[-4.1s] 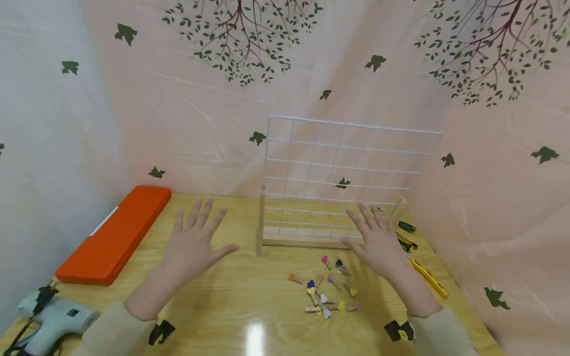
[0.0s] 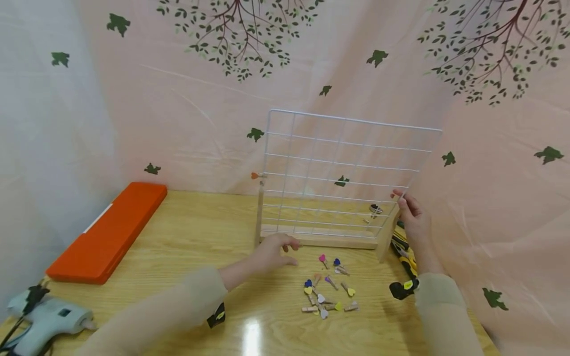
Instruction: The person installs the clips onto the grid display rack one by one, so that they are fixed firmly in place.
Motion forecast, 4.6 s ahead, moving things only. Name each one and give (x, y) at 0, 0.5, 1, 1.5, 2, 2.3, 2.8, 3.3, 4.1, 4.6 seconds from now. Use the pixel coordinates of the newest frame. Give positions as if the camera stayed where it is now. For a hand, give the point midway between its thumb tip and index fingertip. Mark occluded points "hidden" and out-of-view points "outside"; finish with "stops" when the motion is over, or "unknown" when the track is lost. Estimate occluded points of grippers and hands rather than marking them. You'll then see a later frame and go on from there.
yellow heart clip: (310, 294) (311, 294) (311, 290) (291, 236) (260, 166) (255, 159) stops
left hand: (302, 254) (315, 294) (314, 290) (293, 234) (259, 163) (251, 155) (258, 156) (271, 185) (315, 305) (317, 313)

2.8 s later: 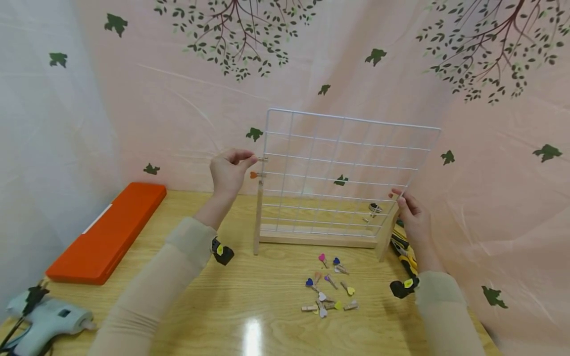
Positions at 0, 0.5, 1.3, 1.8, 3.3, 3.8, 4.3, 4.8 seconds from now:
yellow heart clip: (309, 309) (309, 309) (309, 309) (313, 309) (261, 153) (258, 144) stops
left hand: (257, 156) (270, 184) (315, 304) (317, 313) (257, 150) (254, 139) stops

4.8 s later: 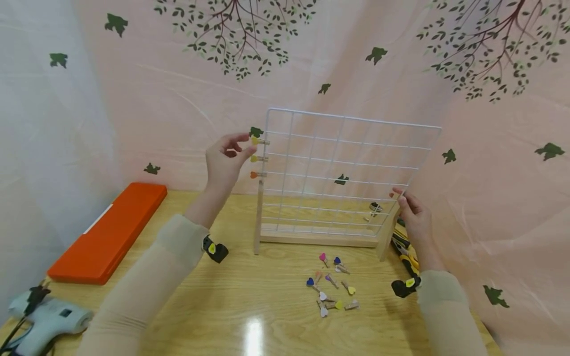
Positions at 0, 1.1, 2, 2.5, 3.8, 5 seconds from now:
dark blue heart clip: (312, 284) (312, 284) (300, 264) (281, 207) (264, 122) (262, 122)
left hand: (255, 142) (316, 284) (302, 262) (282, 201) (259, 115) (326, 263)

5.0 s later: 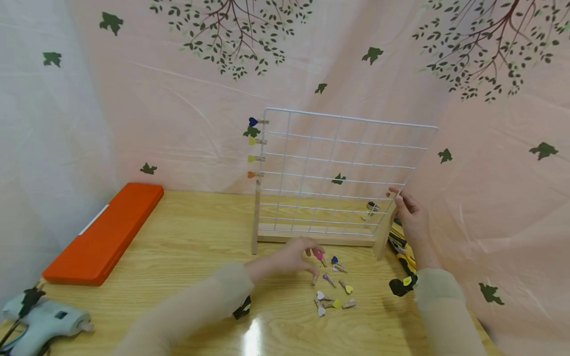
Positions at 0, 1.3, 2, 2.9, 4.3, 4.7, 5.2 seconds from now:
orange heart clip: (315, 277) (308, 264) (294, 177) (282, 106) stops
white heart clip: (322, 296) (322, 296) (322, 296) (322, 296) (322, 296) (325, 296) (322, 269)
left hand: (323, 262) (310, 268) (301, 172) (286, 96) (326, 291) (326, 295) (324, 266)

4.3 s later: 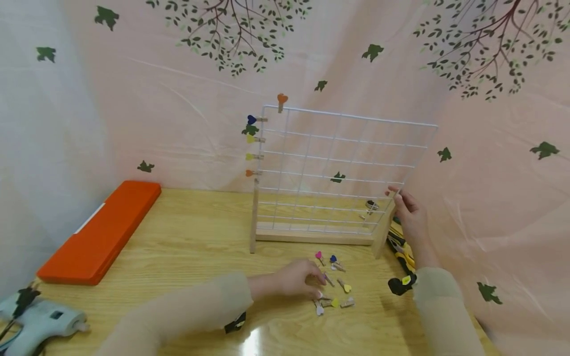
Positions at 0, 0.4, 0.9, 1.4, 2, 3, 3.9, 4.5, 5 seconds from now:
white heart clip: (322, 296) (323, 295) (320, 268) (313, 179) (305, 102) stops
white heart clip: (320, 309) (320, 309) (320, 309) (320, 309) (320, 309) (320, 309) (322, 310) (316, 283) (329, 225)
left hand: (325, 290) (325, 294) (323, 265) (320, 174) (312, 91) (323, 160) (323, 309) (318, 284) (332, 220)

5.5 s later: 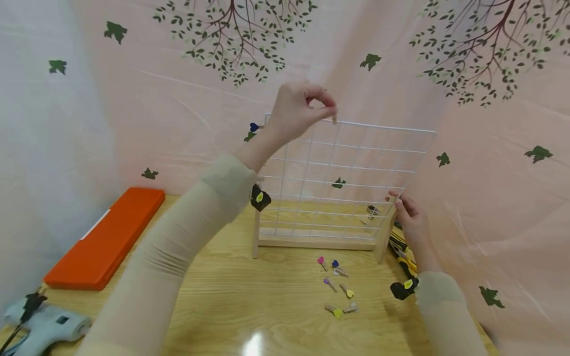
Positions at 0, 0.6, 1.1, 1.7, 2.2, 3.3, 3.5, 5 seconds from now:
left hand: (336, 110) (334, 108) (319, 135) (275, 204) (256, 208) (260, 204) stops
right hand: (395, 198) (395, 197) (394, 197) (394, 198) (394, 198) (395, 199) (396, 199) (317, 259)

